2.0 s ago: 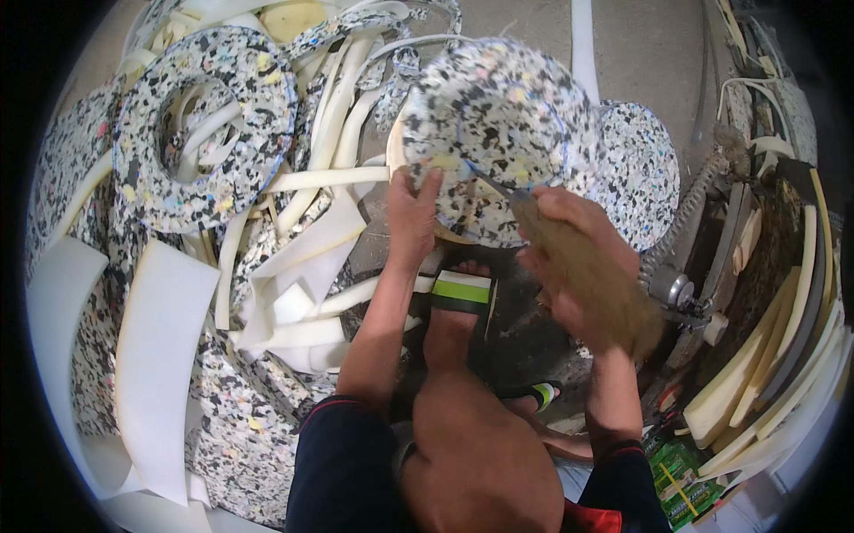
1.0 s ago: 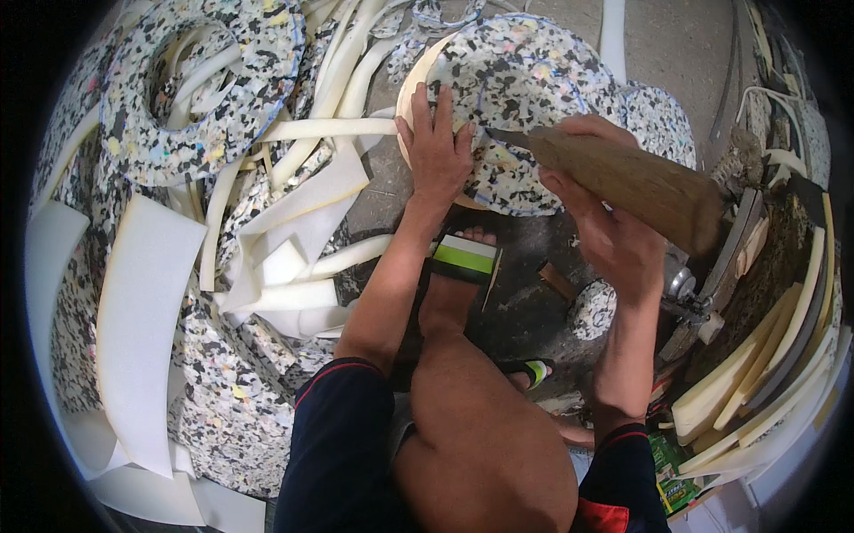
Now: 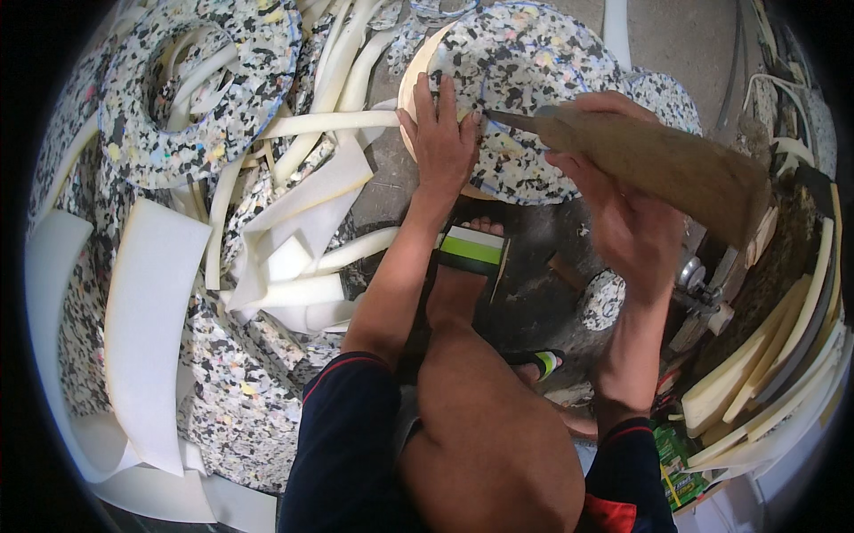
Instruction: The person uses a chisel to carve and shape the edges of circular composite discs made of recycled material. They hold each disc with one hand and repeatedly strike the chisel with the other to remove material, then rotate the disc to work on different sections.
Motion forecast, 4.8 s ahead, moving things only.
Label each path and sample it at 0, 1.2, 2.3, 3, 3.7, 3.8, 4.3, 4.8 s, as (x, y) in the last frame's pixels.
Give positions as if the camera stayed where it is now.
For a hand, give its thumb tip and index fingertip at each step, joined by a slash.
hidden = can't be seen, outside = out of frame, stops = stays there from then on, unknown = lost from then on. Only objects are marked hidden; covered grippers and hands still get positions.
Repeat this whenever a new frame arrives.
long knife with wooden handle: (594, 139) (592, 100) (578, 69) (550, 149) (564, 197) (566, 193) (561, 187) (571, 177)
left hand: (474, 116)/(445, 79) (475, 115)/(447, 79) (476, 118)/(448, 79) (445, 71)/(429, 77) (451, 111)/(424, 75) (456, 109)/(431, 73) (459, 114)/(434, 78) (463, 114)/(434, 78)
right hand: (562, 149)/(563, 108) (551, 118)/(573, 76) (542, 67)/(564, 39) (498, 131)/(536, 82) (530, 211)/(549, 166) (531, 210)/(549, 159) (519, 194)/(544, 148) (529, 183)/(543, 147)

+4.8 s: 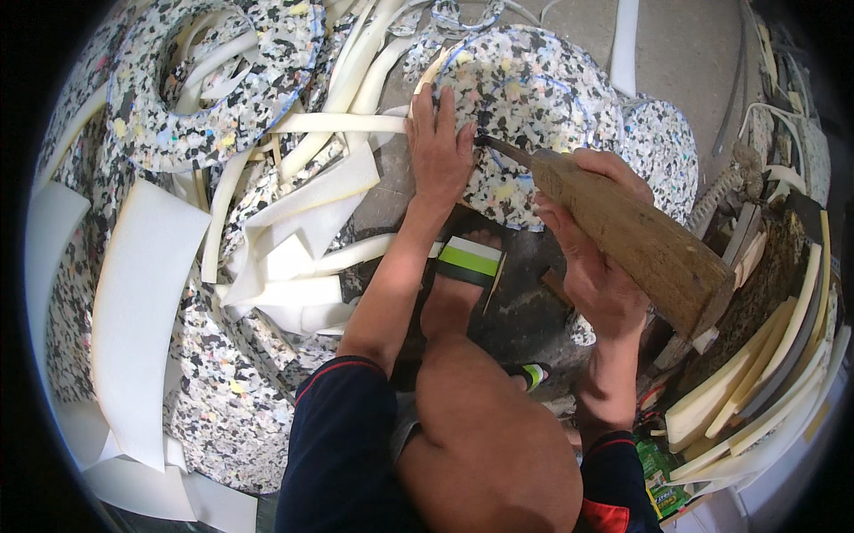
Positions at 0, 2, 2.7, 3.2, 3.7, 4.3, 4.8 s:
long knife with wooden handle: (580, 197) (579, 72) (590, 68) (593, 72) (592, 88) (455, 229) (566, 210)
speckled foam disc cut into a ring: (527, 123) (525, 126) (525, 126) (524, 126) (524, 126) (501, 112) (521, 128)
left hand: (472, 127)/(447, 89) (468, 128)/(447, 90) (469, 127)/(447, 91) (468, 128)/(446, 93) (463, 100)/(431, 72) (404, 119)/(389, 107) (455, 129)/(432, 94)
right hand: (540, 200)/(557, 167) (528, 88)/(567, 66) (542, 72)/(576, 61) (545, 66)/(577, 57) (537, 97)/(564, 87) (473, 222)/(507, 159) (530, 217)/(559, 174)

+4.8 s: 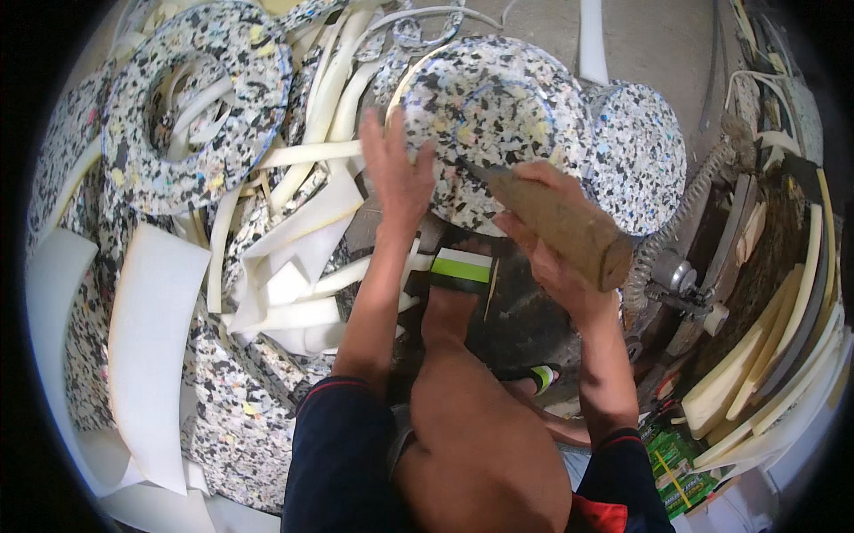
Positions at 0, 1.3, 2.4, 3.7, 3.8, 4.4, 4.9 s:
long knife with wooden handle: (534, 209) (528, 158) (545, 129) (549, 84) (528, 86) (552, 78) (579, 61)
left hand: (430, 144)/(402, 113) (446, 142)/(426, 109) (447, 144)/(426, 110) (449, 105)/(421, 71) stops
right hand: (500, 221)/(522, 175) (487, 178)/(502, 144) (521, 142)/(541, 108) (515, 100)/(532, 75) (485, 90)/(510, 66) (530, 91)/(545, 65) (553, 75)/(572, 53)

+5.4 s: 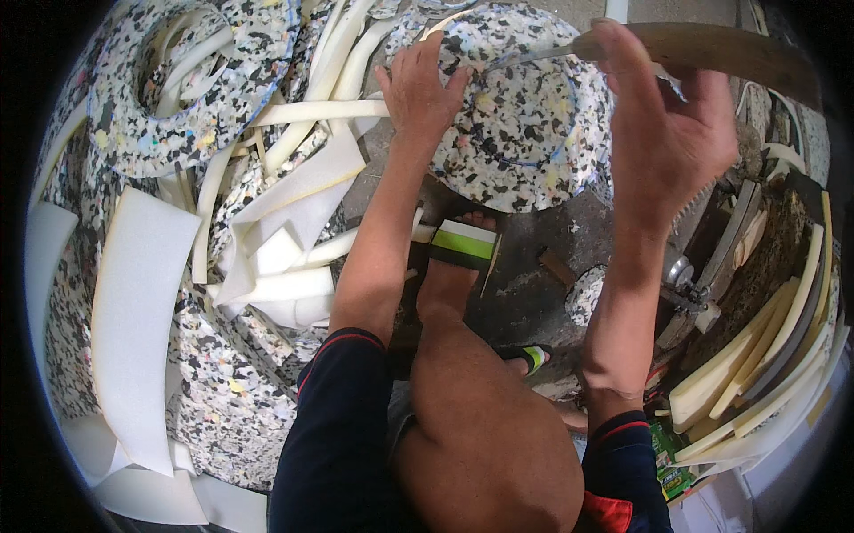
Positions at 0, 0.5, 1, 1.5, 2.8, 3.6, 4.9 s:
long knife with wooden handle: (621, 44) (618, 42) (635, 38) (619, 42) (564, 200) (585, 150) (582, 135)
speckled foam disc cut into a ring: (499, 107) (498, 107) (500, 107) (496, 106) (517, 122) stops
left hand: (464, 74)/(439, 39) (465, 74)/(440, 38) (464, 72)/(439, 38) (463, 72)/(439, 37) (449, 113)/(429, 70) (465, 109)/(453, 70) (462, 108)/(450, 70)
right hand: (601, 41)/(630, 25) (610, 37)/(639, 24) (614, 24)/(642, 23) (573, 30)/(621, 26) (529, 203)/(564, 161) (536, 161)/(562, 121) (544, 149)/(565, 125)

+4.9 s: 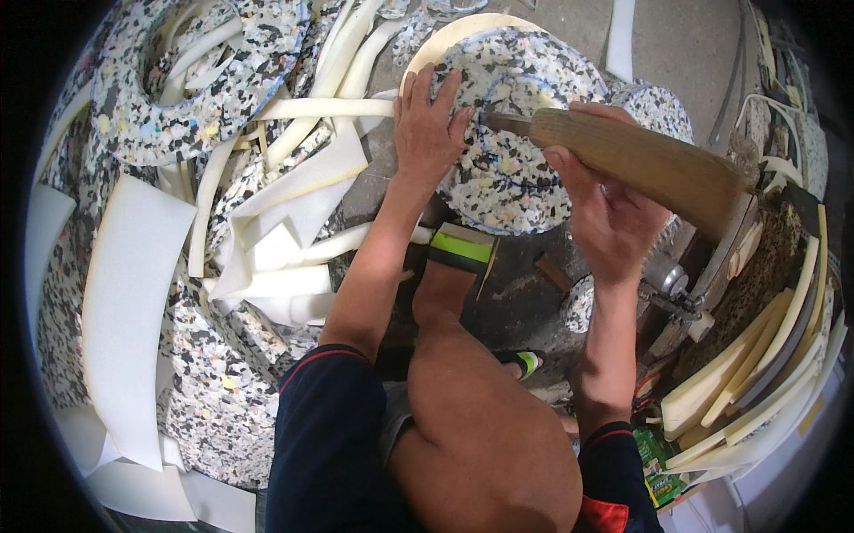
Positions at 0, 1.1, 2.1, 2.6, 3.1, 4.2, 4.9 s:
long knife with wooden handle: (587, 143) (706, 139) (691, 342) (544, 357) (542, 416) (634, 508) (632, 485)
small speckled foam centre cutout: hidden hidden (521, 127) (433, 55) (694, 313) (564, 294) (545, 407)
small speckled foam disc: (579, 304) (579, 304) (579, 304) (579, 304) (579, 304) (558, 300) (537, 410)
left hand: (466, 111)/(456, 73) (502, 146)/(490, 117) (513, 105)/(486, 69) (373, 42)/(387, 28) (733, 315)/(737, 275) (564, 291)/(558, 275) (540, 403)/(535, 392)
right hand: (550, 155)/(571, 131) (705, 165)/(724, 143) (682, 357)/(710, 350) (515, 380)/(529, 370) (518, 434)/(534, 430) (627, 517)/(642, 510) (626, 512)/(640, 500)

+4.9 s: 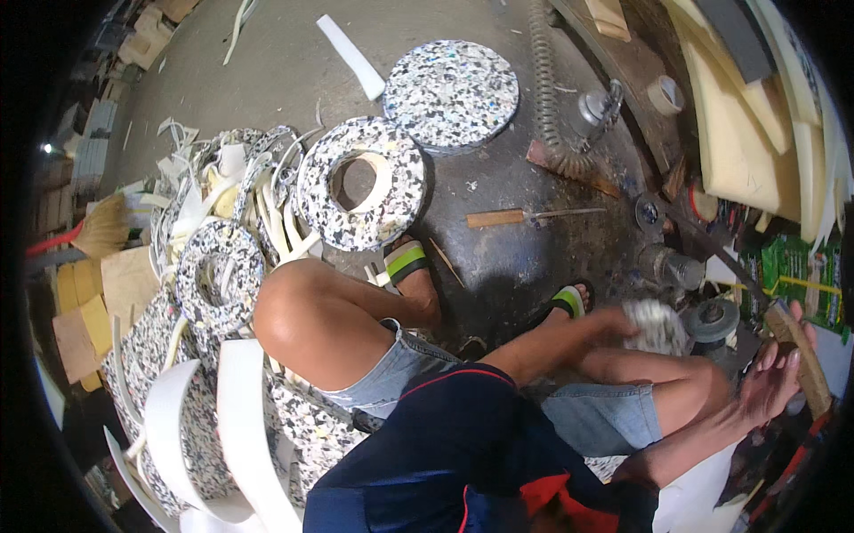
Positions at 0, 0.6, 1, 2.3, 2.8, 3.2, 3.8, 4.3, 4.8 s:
long knife with wooden handle: (774, 316) (646, 264) (547, 211) (509, 243) (509, 238) (512, 238) (513, 237) (490, 246) (495, 260)
speckled foam disc cut into a ring: (360, 183) (360, 183) (359, 185) (218, 272) stops
large speckled foam disc: (451, 92) (451, 92) (451, 92) (451, 92) (451, 95) (379, 82) (355, 172) (363, 175) (361, 183)
left hand: (640, 327)/(634, 321) (348, 133)/(333, 127) (342, 229)/(339, 235) (363, 176)/(366, 173) (436, 123)/(429, 135) (317, 137)/(303, 138) (360, 248)/(348, 235) (335, 217)/(321, 230) (327, 231)/(322, 238)
right hand: (794, 357)/(804, 322) (653, 277)/(657, 251) (538, 244)/(532, 220) (504, 273)/(488, 256) (493, 275)/(479, 259) (497, 277)/(481, 259) (502, 270)/(482, 254) (486, 248)/(463, 224) (497, 301)/(478, 288)

